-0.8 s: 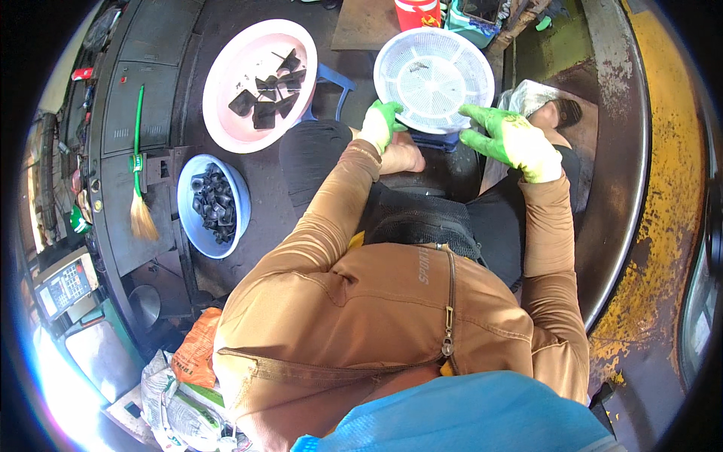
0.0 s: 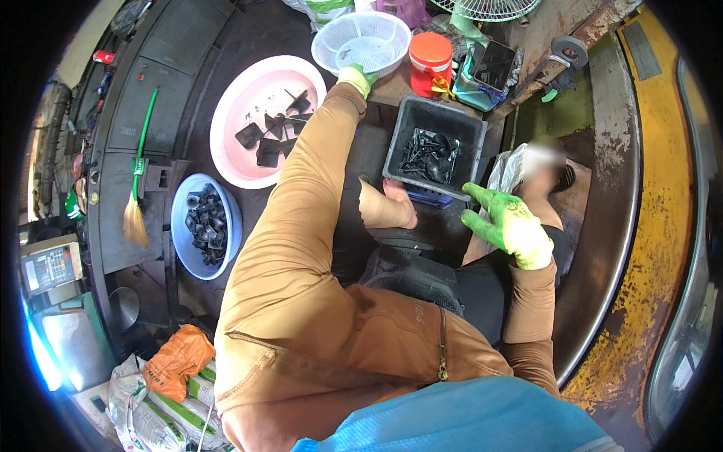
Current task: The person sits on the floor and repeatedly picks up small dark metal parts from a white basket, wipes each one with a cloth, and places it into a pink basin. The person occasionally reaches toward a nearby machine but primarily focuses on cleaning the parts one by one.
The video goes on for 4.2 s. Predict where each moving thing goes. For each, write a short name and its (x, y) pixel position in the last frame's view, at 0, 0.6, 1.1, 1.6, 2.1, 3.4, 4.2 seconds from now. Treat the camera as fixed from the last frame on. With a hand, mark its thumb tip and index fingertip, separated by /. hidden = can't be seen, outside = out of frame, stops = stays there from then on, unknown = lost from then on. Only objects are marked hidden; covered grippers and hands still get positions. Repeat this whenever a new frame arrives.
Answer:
white round plastic mesh basket: (360, 45) (368, 65) stops
left hand: (357, 60)/(358, 60) (376, 102)/(383, 104) (416, 225)/(424, 213) (425, 222)/(433, 219) stops
right hand: (471, 221)/(475, 189) (463, 216)/(468, 190) (438, 220)/(442, 200) (445, 214)/(449, 192) stops

